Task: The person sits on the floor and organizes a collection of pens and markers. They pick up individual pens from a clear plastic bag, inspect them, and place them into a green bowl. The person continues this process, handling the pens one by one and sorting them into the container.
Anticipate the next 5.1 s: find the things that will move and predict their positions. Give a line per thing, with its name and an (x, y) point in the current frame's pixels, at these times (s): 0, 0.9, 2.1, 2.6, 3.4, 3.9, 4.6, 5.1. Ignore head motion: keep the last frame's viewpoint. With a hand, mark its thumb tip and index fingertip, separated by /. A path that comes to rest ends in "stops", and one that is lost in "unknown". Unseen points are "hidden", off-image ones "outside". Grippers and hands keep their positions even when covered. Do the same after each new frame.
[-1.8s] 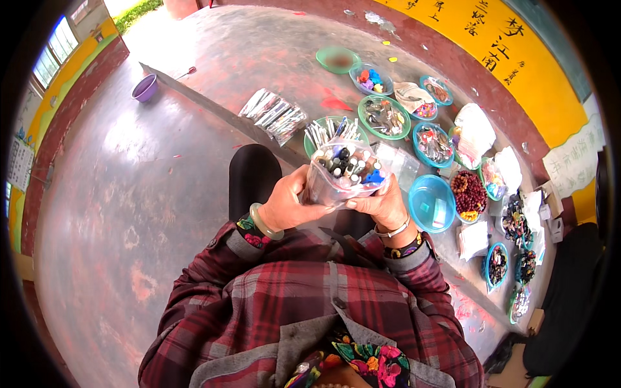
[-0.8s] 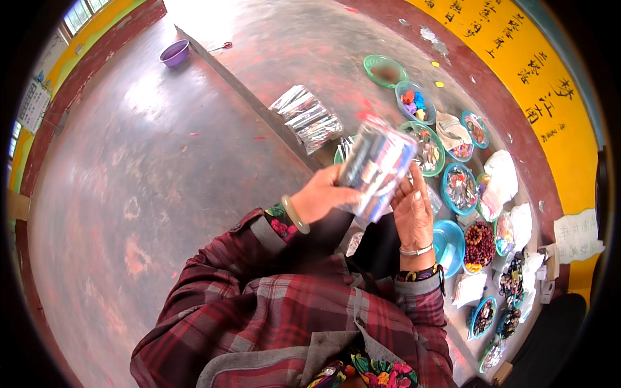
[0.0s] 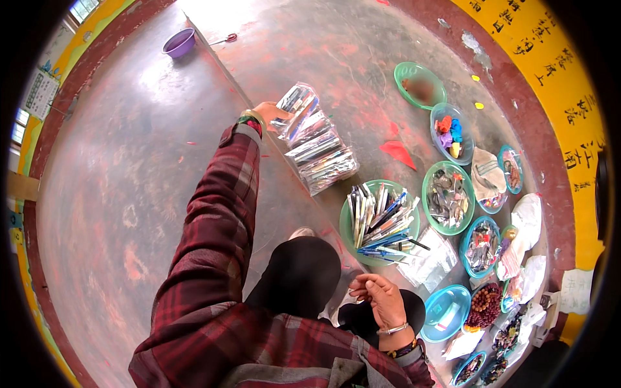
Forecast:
clear zip bag: (429, 259) (429, 259) (429, 259) (429, 256) (386, 308) (375, 311) (383, 289) (378, 282)
left hand: (292, 115)/(289, 110) (264, 110)/(262, 107) (366, 249)/(364, 250) (363, 248)/(360, 249) (378, 268)/(413, 267) (374, 285)/(391, 280) (383, 275)/(367, 271) (380, 263)/(381, 267)
right hand: (368, 281)/(359, 278) (358, 277)/(349, 274) (418, 272)/(425, 273) (420, 259)/(417, 260) (412, 304)/(409, 302) (403, 316)/(423, 280) (394, 276)/(396, 278) (379, 272)/(384, 273)

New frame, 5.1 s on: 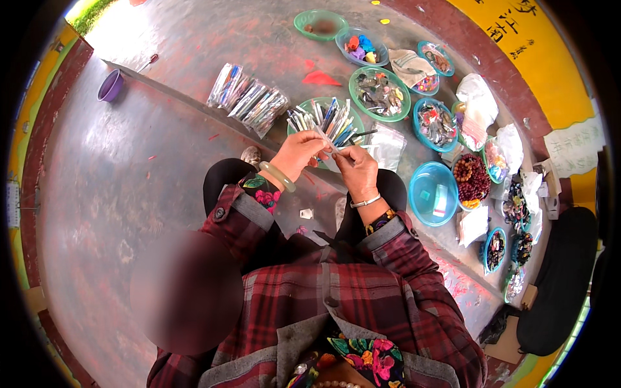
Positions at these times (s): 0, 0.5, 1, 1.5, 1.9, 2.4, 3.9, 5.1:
clear zip bag: (329, 153) (335, 155) (324, 163) (324, 152) (313, 117) (309, 122) (334, 136) (328, 134)
blue and white pen: hidden hidden hidden hidden (344, 139) (356, 129) (350, 105) (340, 112)
left hand: (325, 141)/(329, 145) (330, 155)/(331, 161) (318, 159)/(315, 150) (305, 134)/(306, 133) (298, 108)/(296, 109) (296, 111)/(293, 112) (321, 118)/(319, 126) (320, 116)/(317, 126)
right hand: (334, 156)/(339, 156) (347, 145)/(344, 145) (333, 164)/(332, 159) (351, 118)/(347, 117) (354, 128)/(358, 137) (372, 113)/(371, 119) (375, 93)/(379, 83) (355, 108)/(359, 98)

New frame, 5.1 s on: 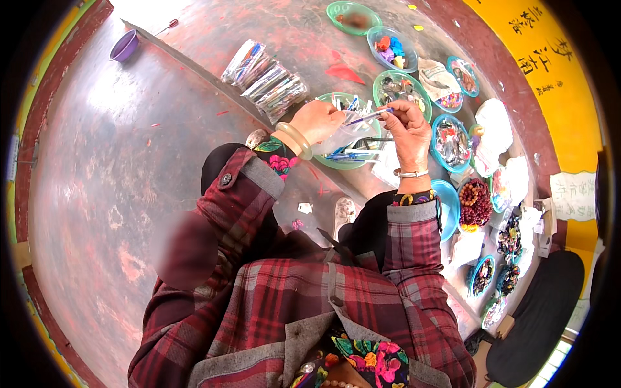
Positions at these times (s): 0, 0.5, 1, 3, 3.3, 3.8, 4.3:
clear zip bag: (347, 136) (353, 149) (349, 149) (356, 91) (358, 98) (353, 99) (355, 127)
blue and white pen: (367, 116) (357, 128) (339, 137) (323, 88) (328, 92) (322, 91) (337, 115)
white pen: (364, 152) (364, 152) (364, 152) (364, 152) (363, 146) (360, 136) (419, 99)
left hand: (343, 115)/(337, 125) (360, 129)/(361, 132) (359, 127)/(360, 126) (334, 92)/(340, 90) (338, 98)/(343, 93) (333, 96)/(340, 91) (343, 121)/(349, 118)
right hand: (382, 115)/(388, 106) (378, 114)/(381, 105) (364, 118)/(367, 114) (383, 121)/(381, 118) (355, 149)/(354, 148) (376, 126)/(373, 121) (455, 102)/(464, 90)

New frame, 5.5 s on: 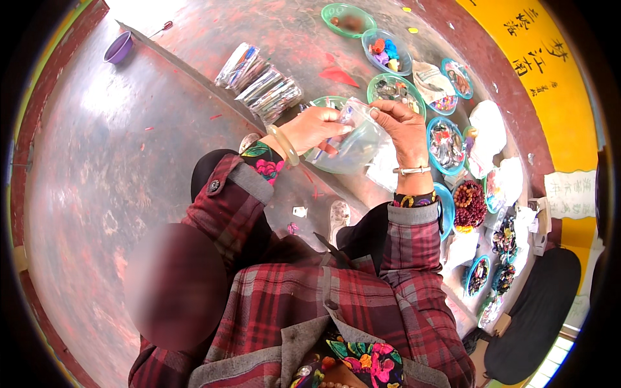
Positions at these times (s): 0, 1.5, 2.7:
clear zip bag: (351, 139) (354, 114) (324, 96)
blue and white pen: (336, 128) (324, 117) (299, 98)
white pen: (342, 131) (328, 119) (304, 100)
left hand: (348, 127)/(353, 127) (340, 106)/(347, 96) (311, 84)/(314, 81)
right hand: (373, 114)/(372, 107) (382, 97)/(376, 95) (397, 132)/(400, 137)

